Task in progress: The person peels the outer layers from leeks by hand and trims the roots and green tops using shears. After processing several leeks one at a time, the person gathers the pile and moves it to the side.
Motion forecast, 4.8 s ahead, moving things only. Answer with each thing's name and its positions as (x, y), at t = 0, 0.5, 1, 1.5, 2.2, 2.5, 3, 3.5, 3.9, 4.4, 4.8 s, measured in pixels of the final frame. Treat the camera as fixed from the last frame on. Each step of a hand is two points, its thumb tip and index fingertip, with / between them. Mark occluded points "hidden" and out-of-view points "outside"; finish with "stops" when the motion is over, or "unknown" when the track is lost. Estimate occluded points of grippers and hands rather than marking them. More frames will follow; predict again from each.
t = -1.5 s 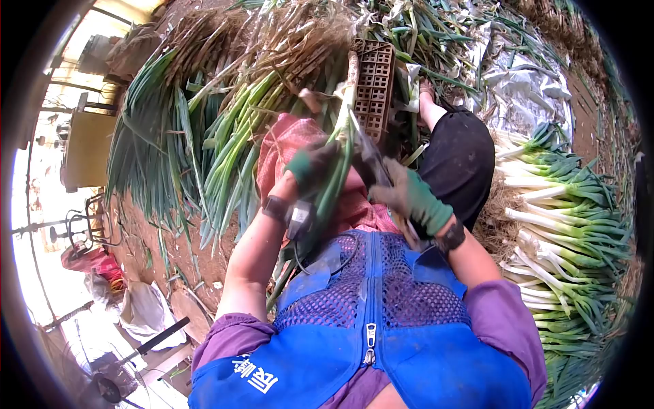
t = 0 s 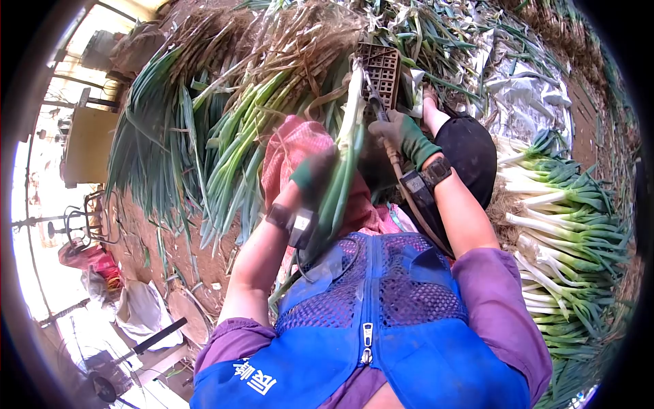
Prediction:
leek with white stalk and green top: (346, 141) (342, 142) (344, 149) (344, 149) (345, 148) (345, 150) (332, 164) (310, 162) (277, 184) (282, 210) (296, 216)
metal air nozzle gun with hose: (379, 109) (376, 128) (379, 177) (380, 192) (381, 177) (385, 167) (377, 145) (383, 133) (380, 134) (374, 137) (374, 137)
leek outer layer with green leaf: hidden hidden hidden hidden hidden hidden (358, 146) (362, 128) (379, 92) (430, 81) (435, 105)
left hand: (338, 176)/(341, 157) (332, 148)/(350, 156) (338, 182)/(345, 159) (340, 161)/(350, 153) (350, 154)/(337, 150) (357, 158)/(337, 149) (338, 174)/(343, 180) (312, 159)/(325, 157) (280, 201)/(298, 172) (278, 227)/(300, 207) (296, 233)/(309, 211)
right hand: (369, 131)/(375, 131) (371, 144)/(375, 140) (394, 224)/(395, 207) (392, 238)/(392, 207) (382, 209)/(387, 196) (382, 197)/(385, 183) (370, 166)/(376, 155) (373, 140)/(389, 127) (366, 115)/(357, 114) (420, 73)/(422, 66) (423, 61)/(427, 40)

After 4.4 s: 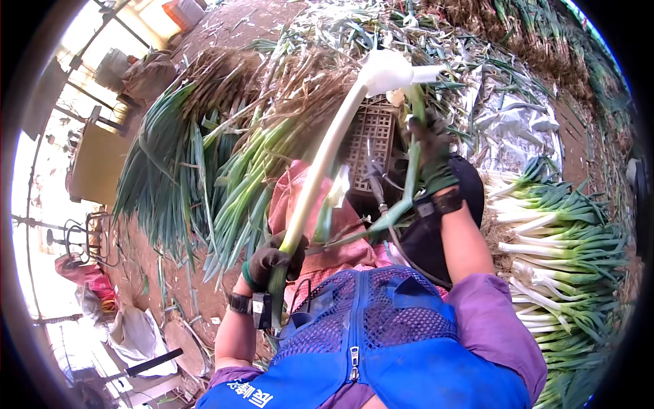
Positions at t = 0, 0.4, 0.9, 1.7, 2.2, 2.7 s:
leek with white stalk and green top: (289, 243) (302, 249) (291, 254) (317, 179) (370, 190) (381, 207)
leek outer layer with green leaf: (417, 128) (423, 149) (543, 133) (470, 58) hidden hidden
left hand: (286, 258)/(305, 242) (302, 264)/(313, 246) (286, 270)/(300, 254) (312, 173)/(324, 172) (355, 209)/(362, 195) (353, 189)/(361, 190)
right hand: (410, 120)/(412, 113) (411, 110)/(415, 90) (584, 134)/(593, 129) (454, 12)/(462, 5) (402, 113)/(385, 112) (415, 101)/(394, 107)

